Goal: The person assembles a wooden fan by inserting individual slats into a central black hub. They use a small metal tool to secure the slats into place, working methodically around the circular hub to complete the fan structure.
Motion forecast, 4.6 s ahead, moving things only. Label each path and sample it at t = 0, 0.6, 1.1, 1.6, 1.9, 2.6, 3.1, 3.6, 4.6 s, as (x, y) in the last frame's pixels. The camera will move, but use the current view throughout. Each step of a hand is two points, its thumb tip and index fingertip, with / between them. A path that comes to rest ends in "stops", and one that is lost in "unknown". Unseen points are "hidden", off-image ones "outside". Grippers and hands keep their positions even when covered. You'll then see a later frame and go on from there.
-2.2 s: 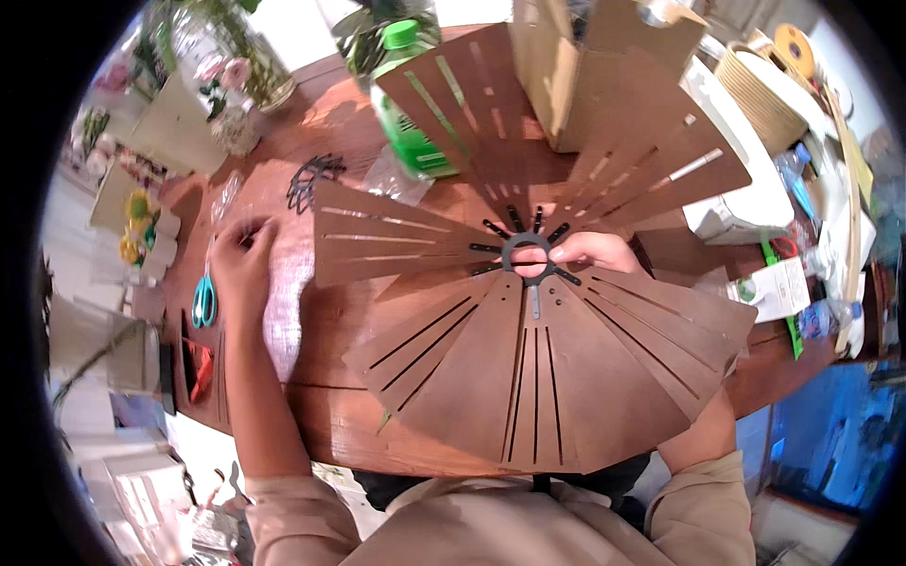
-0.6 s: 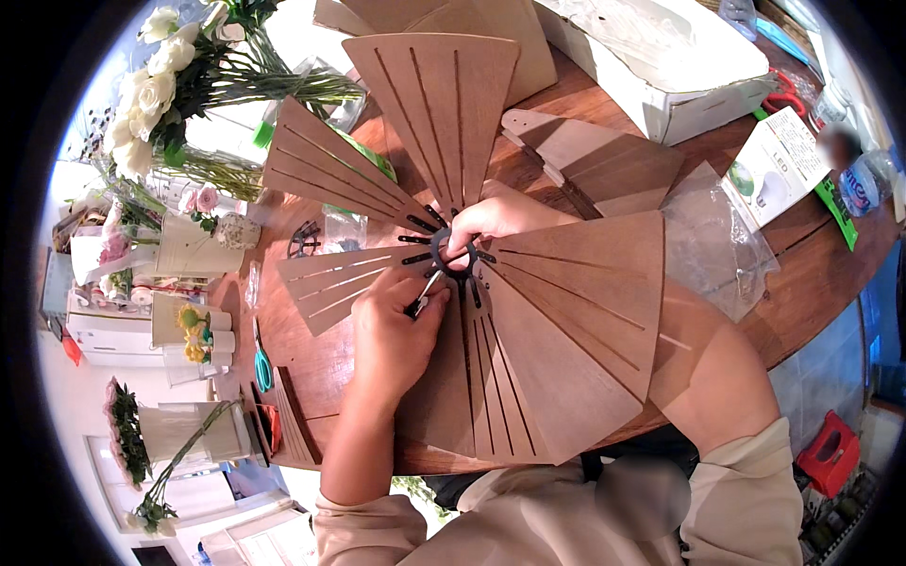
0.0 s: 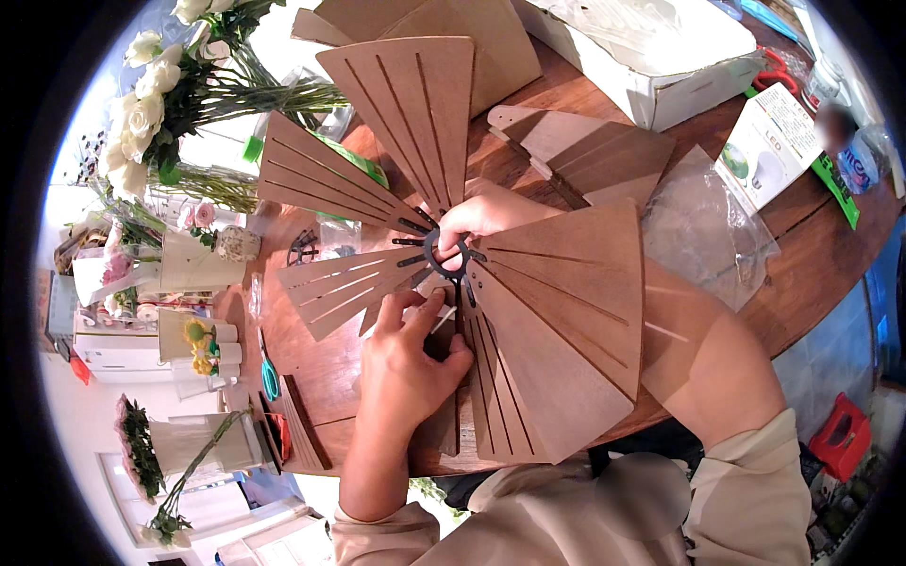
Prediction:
small black-handled screwdriver: (436, 328) (407, 297) (422, 308) (434, 314) (430, 312) (381, 313) (391, 308) (423, 290) (407, 292)
left hand: (449, 335)/(441, 295) (427, 310)/(421, 289) (436, 304)/(427, 283) (444, 307)/(439, 281) (441, 306)/(436, 285) (389, 311)/(394, 298) (399, 308)/(406, 296) (413, 273)/(413, 266) (401, 298)/(403, 287)
right hand: (438, 249)/(436, 256) (402, 225)/(406, 241) (400, 233)/(409, 235) (398, 232)/(413, 238) (404, 241)/(402, 234) (407, 212)/(409, 232) (410, 221)/(415, 240) (406, 235)/(404, 241) (403, 235)/(409, 248)

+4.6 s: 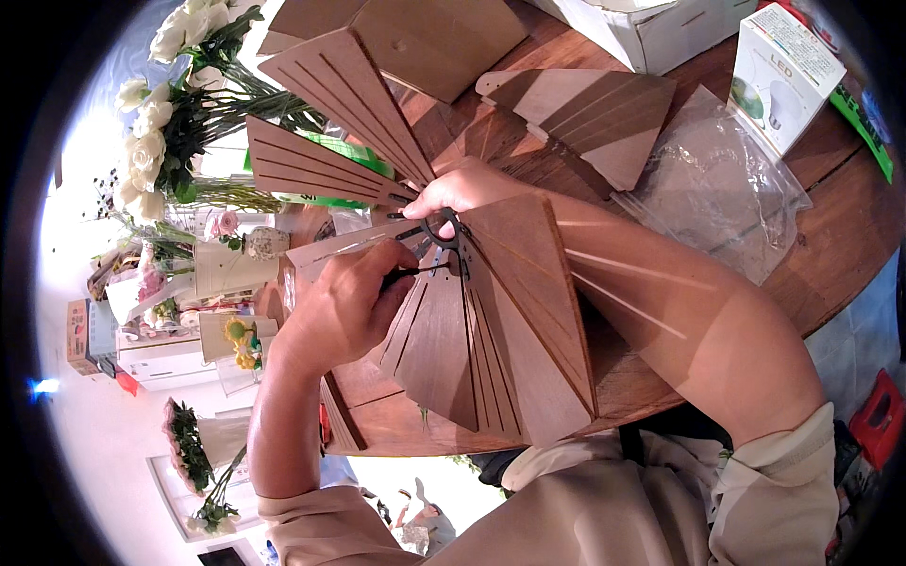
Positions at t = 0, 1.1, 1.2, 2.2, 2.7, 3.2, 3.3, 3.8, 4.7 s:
small black-handled screwdriver: (409, 273) (416, 267) (416, 267) (417, 266) (433, 341) (357, 362) (313, 332) (302, 293) (302, 293)
left hand: (404, 280)/(407, 268) (401, 268)/(385, 269) (405, 267)/(390, 266) (393, 276)/(397, 252) (419, 319)/(417, 300) (357, 336)/(352, 326) (337, 339)/(332, 334) (442, 422)/(414, 368) (455, 426)/(439, 383)
right hand: (404, 217)/(414, 229) (403, 216)/(410, 221) (405, 219)/(412, 225) (406, 223)/(401, 217) (406, 212)/(415, 221) (439, 205)/(436, 207) (445, 210)/(440, 209) (485, 169)/(463, 202) (445, 194)/(457, 200)

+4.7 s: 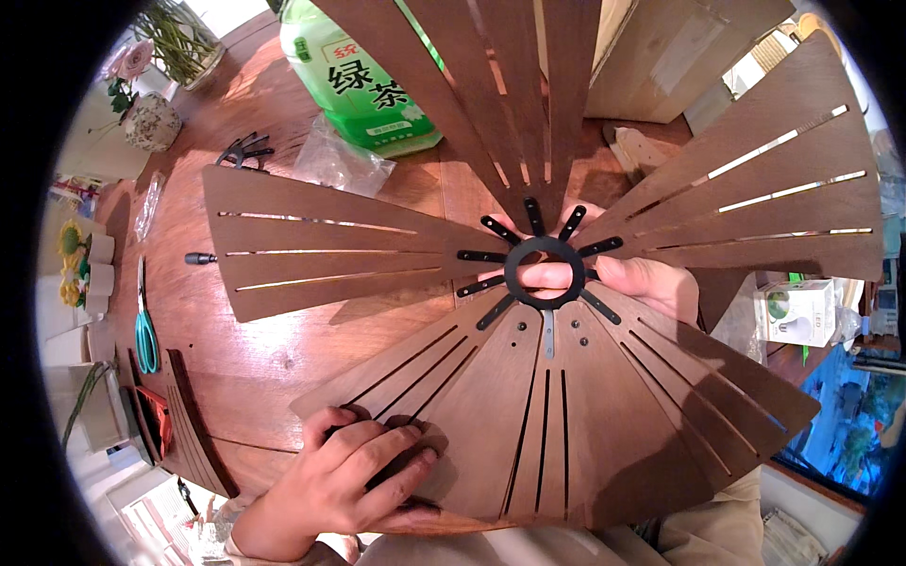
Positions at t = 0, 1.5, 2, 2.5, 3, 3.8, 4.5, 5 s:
wooden slatted fan assembly with black hub: (545, 273) (541, 261) (539, 263) (528, 260) (544, 264) stops
small black-handled screwdriver: (207, 258) (207, 258) (207, 258) (207, 258) (224, 257) (511, 348) (516, 357) (536, 363)
left hand: (433, 508)/(423, 460) (410, 384)/(416, 372) (496, 343)/(502, 326) (132, 270)/(145, 267) (200, 212)/(185, 215) (490, 349)/(491, 317) (497, 358)/(522, 333) (537, 377)/(568, 362)
right hand: (605, 255)/(533, 233) (589, 232)/(527, 240) (554, 235)/(520, 230) (545, 229)/(516, 205) (562, 239)/(531, 242) (561, 243)/(522, 246) (555, 257)/(516, 241) (553, 271)/(516, 245)

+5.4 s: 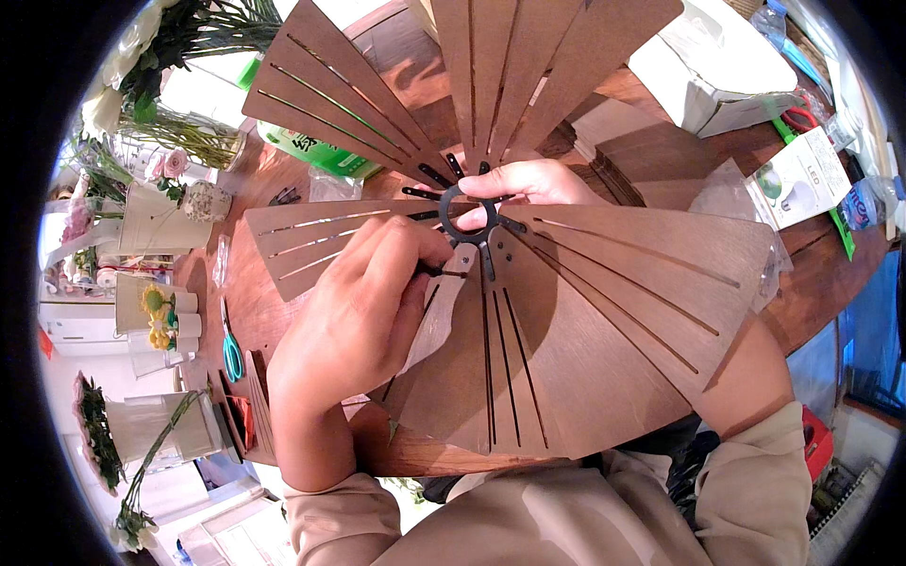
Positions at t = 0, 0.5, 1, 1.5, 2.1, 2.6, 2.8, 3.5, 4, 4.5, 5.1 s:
wooden slatted fan assembly with black hub: (469, 212) (471, 211) (472, 215) (481, 227) (487, 217) (482, 211) (479, 211) (474, 210) (475, 209) (464, 208) (448, 206)
small black-handled screwdriver: (432, 270) (429, 264) (428, 268) (459, 251) (441, 256) (441, 263) (437, 260) (428, 256) (440, 260) (427, 268) (431, 264)
left hand: (428, 274)/(437, 251) (433, 266)/(430, 249) (424, 274)/(427, 252) (450, 275)/(446, 254) (442, 263)/(432, 241) (440, 272)/(432, 253) (437, 268)/(434, 252) (439, 267)/(427, 243) (449, 269)/(447, 256) (437, 274)/(436, 266) (433, 271)/(429, 259)
right hand: (468, 206)/(445, 201) (466, 204)/(443, 204) (458, 182)/(443, 197) (554, 140)/(520, 154) (432, 439)/(409, 389) (433, 430)/(408, 380) (434, 431)/(411, 382) (412, 427)/(391, 376) (416, 422)/(396, 373) (412, 417)/(389, 369) (403, 412)/(382, 363)

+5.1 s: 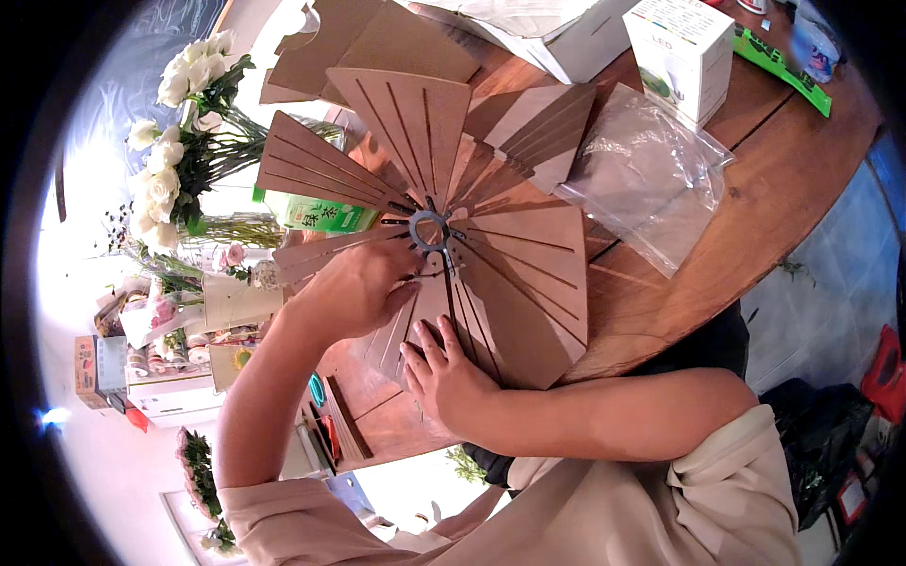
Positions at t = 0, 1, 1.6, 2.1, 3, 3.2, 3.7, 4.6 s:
wooden slatted fan assembly with black hub: (429, 231) hidden (429, 228) (426, 232) (444, 217) (422, 231) (426, 232) (429, 226)
small black-handled screwdriver: (409, 277) (406, 275) (412, 274) (409, 279) (389, 268) (384, 265) (377, 281) (391, 292)
left hand: (405, 282)/(403, 275) (395, 277)/(391, 272) (408, 277)/(407, 275) (402, 286)/(400, 285) (431, 248)/(429, 242) (403, 264)/(401, 261) (376, 270)/(389, 272) (401, 279)/(404, 283)

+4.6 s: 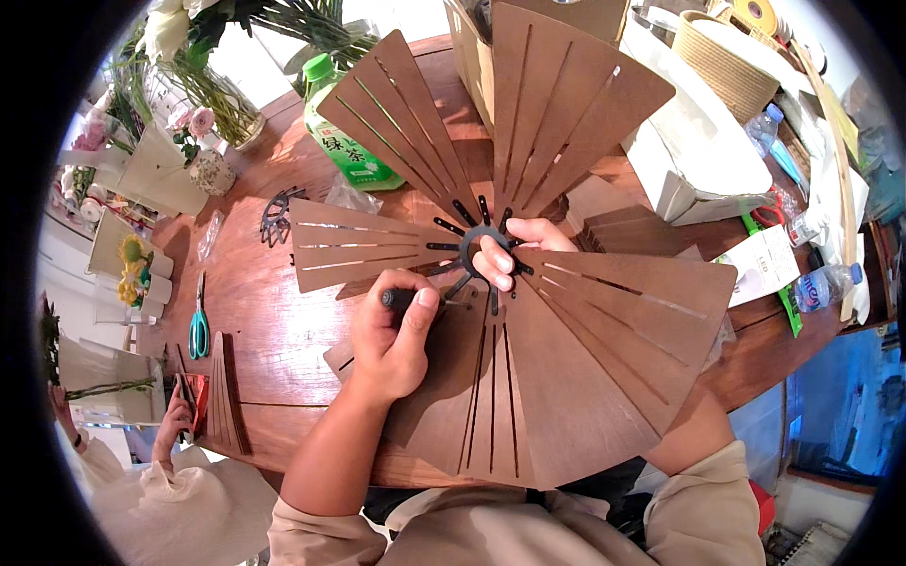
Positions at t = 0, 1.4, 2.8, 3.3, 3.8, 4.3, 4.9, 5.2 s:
wooden slatted fan assembly with black hub: (487, 253) (479, 256) (475, 255) stops
small black-handled screwdriver: (406, 299) (440, 303) (449, 308) (451, 313) hidden hidden (455, 293) (460, 294)
left hand: (430, 293)/(427, 296) (431, 304)/(403, 326) (430, 316)/(412, 322) (418, 321)/(407, 321) (413, 325)/(407, 318) (423, 325)/(413, 317) (436, 299)/(442, 290) (445, 297)/(451, 293)
right hand: (508, 216)/(517, 269) (476, 226)/(490, 261) (470, 221)/(477, 252) (465, 225)/(475, 253) (458, 228)/(474, 255) (466, 222)/(478, 251) stops

